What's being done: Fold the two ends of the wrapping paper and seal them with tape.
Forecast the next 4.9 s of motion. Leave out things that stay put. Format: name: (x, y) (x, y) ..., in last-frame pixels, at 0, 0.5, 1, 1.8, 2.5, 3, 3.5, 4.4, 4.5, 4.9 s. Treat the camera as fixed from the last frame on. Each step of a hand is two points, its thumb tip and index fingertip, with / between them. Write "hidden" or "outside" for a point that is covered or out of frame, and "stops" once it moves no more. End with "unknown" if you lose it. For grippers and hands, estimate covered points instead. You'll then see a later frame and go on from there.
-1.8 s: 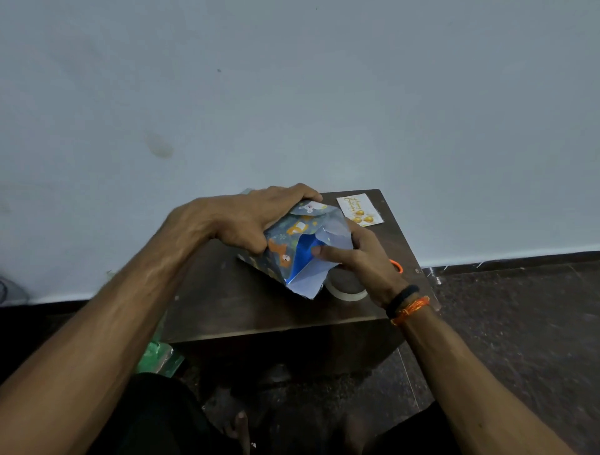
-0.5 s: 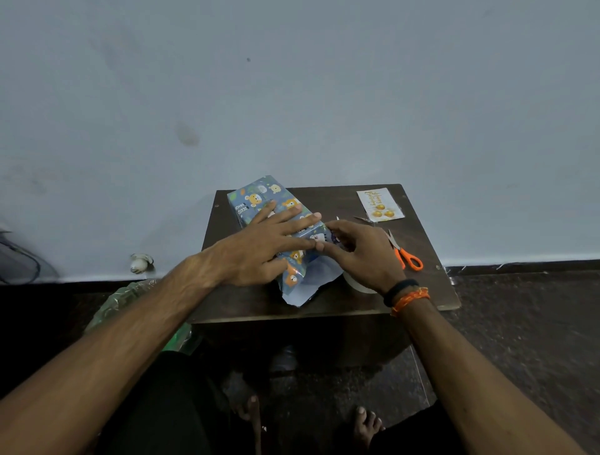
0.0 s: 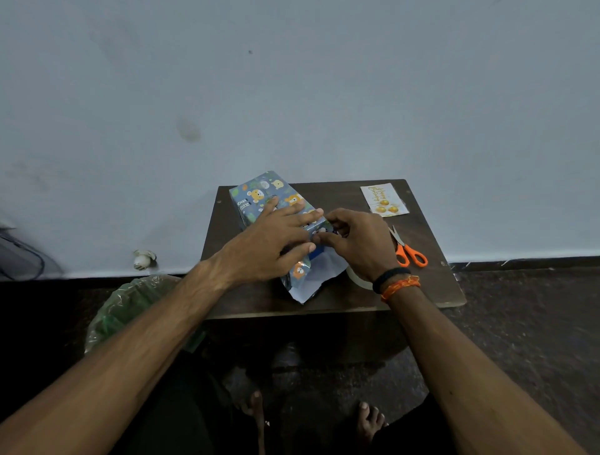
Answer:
box wrapped in blue patterned paper: (283, 227) (276, 222) (290, 188) (301, 193) (299, 193) (299, 192) (299, 191) (301, 196) stops
left hand: (310, 246)/(311, 249) (301, 238)/(310, 202) (291, 179)/(287, 162) (294, 177)/(259, 170) (274, 211)/(293, 191) (294, 207)/(291, 191) (286, 208)/(292, 191) (286, 180)/(282, 170) (288, 182)/(267, 165) (292, 171)/(271, 166)
right hand: (316, 233)/(322, 221) (316, 235)/(326, 231) (366, 187)/(344, 191) (326, 186)/(336, 183) (336, 184)/(326, 179) (316, 211)/(315, 185) (320, 209)/(313, 187) (330, 184)/(333, 169) (329, 180)/(340, 162) (325, 171)/(330, 160)

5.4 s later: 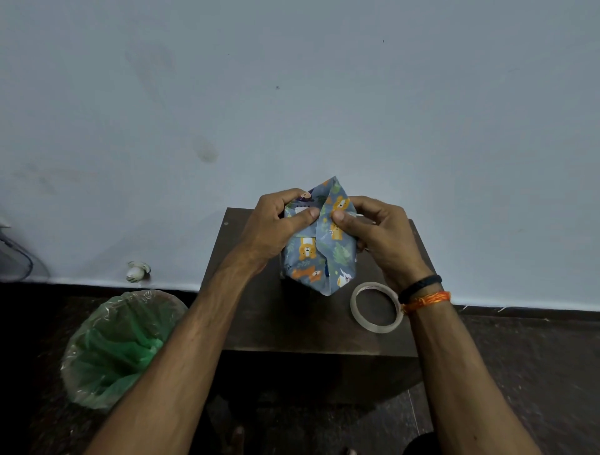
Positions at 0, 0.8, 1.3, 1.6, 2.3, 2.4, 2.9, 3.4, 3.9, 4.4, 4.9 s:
box wrapped in blue patterned paper: (318, 241) (317, 248) (315, 248) (315, 250) (316, 252) (317, 252) (317, 253) (317, 242) (314, 230) stops
left hand: (314, 210)/(319, 205) (317, 216)/(321, 204) (313, 210)/(331, 197) (324, 213)/(327, 199) (327, 208)/(328, 200) (323, 206)/(327, 201) (330, 208)/(330, 201) (303, 209)/(304, 200) (304, 207)/(292, 207) (296, 255)/(301, 242) (309, 249)/(303, 234)
right hand: (337, 215)/(333, 207) (341, 214)/(336, 204) (333, 209)/(333, 212) (339, 211)/(335, 209) (337, 207)/(335, 204) (340, 207)/(336, 204) (336, 210)/(333, 198) (337, 205)/(337, 197) (326, 233)/(336, 228) (349, 246)/(332, 235) (330, 252)/(328, 240)

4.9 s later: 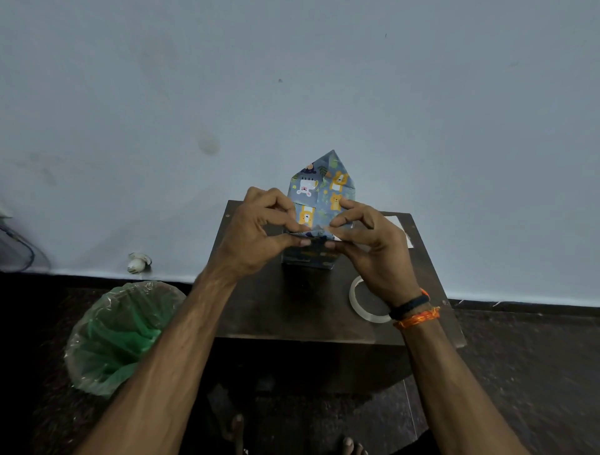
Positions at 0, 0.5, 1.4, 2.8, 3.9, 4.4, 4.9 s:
box wrapped in blue patterned paper: (317, 218) (317, 219) (318, 218) (318, 219) (304, 234) (309, 231) (309, 219)
left hand: (310, 240)/(305, 224) (320, 239)/(316, 220) (330, 237)/(324, 229) (313, 233)/(291, 196) (299, 269)/(298, 215) (304, 249)/(293, 203) (300, 226)/(299, 195)
right hand: (331, 243)/(328, 231) (329, 240)/(330, 233) (326, 239)/(328, 232) (324, 232)/(344, 197) (307, 265)/(323, 220) (309, 252)/(329, 210) (303, 244)/(313, 228)

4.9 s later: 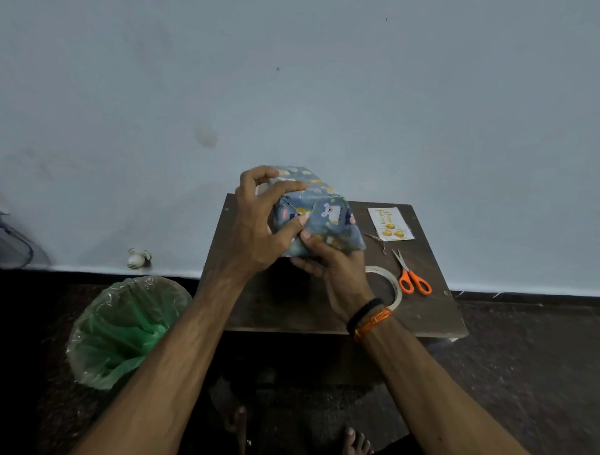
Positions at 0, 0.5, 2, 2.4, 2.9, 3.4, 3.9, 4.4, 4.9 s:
box wrapped in blue patterned paper: (309, 210) (310, 224) stops
roll of clear tape: (378, 288) (378, 288) (374, 290) (364, 287) (368, 277) (364, 280) stops
left hand: (300, 218)/(299, 186) (308, 221)/(307, 199) (302, 247)/(306, 219) (304, 250)/(307, 217) (320, 267)/(323, 225) (359, 271)/(352, 242) (359, 260)/(346, 258) (348, 253)/(343, 254) (358, 239)/(354, 245)
right hand: (304, 236)/(313, 220) (302, 256)/(296, 242) (384, 291)/(399, 302) (380, 278)/(388, 287) (364, 274)/(377, 271) (352, 289)/(363, 282) (348, 289)/(361, 281) (346, 287)/(359, 280) (355, 271)/(359, 284)

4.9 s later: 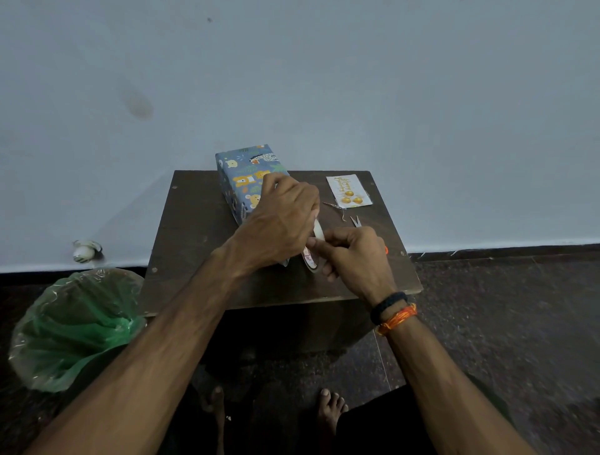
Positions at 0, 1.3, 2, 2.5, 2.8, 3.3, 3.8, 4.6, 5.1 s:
roll of clear tape: (312, 244) (313, 248) (313, 249) (313, 250) (313, 249) (314, 246) (317, 232) (317, 237) (317, 237)
orange-handled scissors: (361, 232) (361, 232) (361, 232) (361, 232) (361, 232) (361, 232) (361, 232) (365, 236) (368, 246)
left hand: (310, 205)/(306, 212) (311, 221)/(319, 207) (314, 200)/(306, 205) (322, 214)/(311, 206) (311, 201)/(315, 194) (310, 223)/(326, 205) (335, 225)/(335, 185) (331, 232)/(335, 191) (329, 232)/(339, 191)
right hand: (309, 239)/(315, 251) (311, 233)/(312, 248) (307, 234)/(311, 247) (305, 233)/(310, 246) (305, 233)/(310, 247) (309, 235)/(312, 247) (323, 243)/(313, 235) (365, 247)/(377, 250) (367, 254)/(386, 250)

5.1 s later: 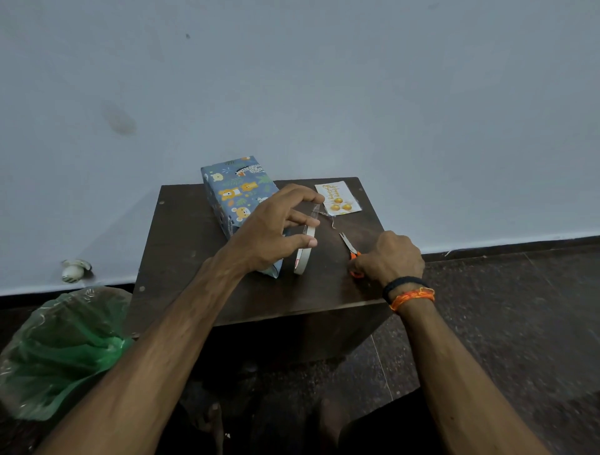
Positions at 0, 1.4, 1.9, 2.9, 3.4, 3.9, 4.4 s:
orange-handled scissors: (355, 254) (340, 239) (341, 236) (354, 253) stops
left hand: (316, 242)/(324, 200) (317, 244)/(330, 208) (318, 245)/(330, 203) (316, 225)/(321, 198) (309, 217)/(310, 193) (295, 221)/(284, 194) (304, 225)/(291, 196)
right hand: (357, 261)/(375, 256) (342, 255)/(355, 261) (344, 254)/(355, 258) (317, 257)/(311, 256) (302, 248)/(302, 257) (301, 244)/(301, 253) (321, 225)/(311, 245)

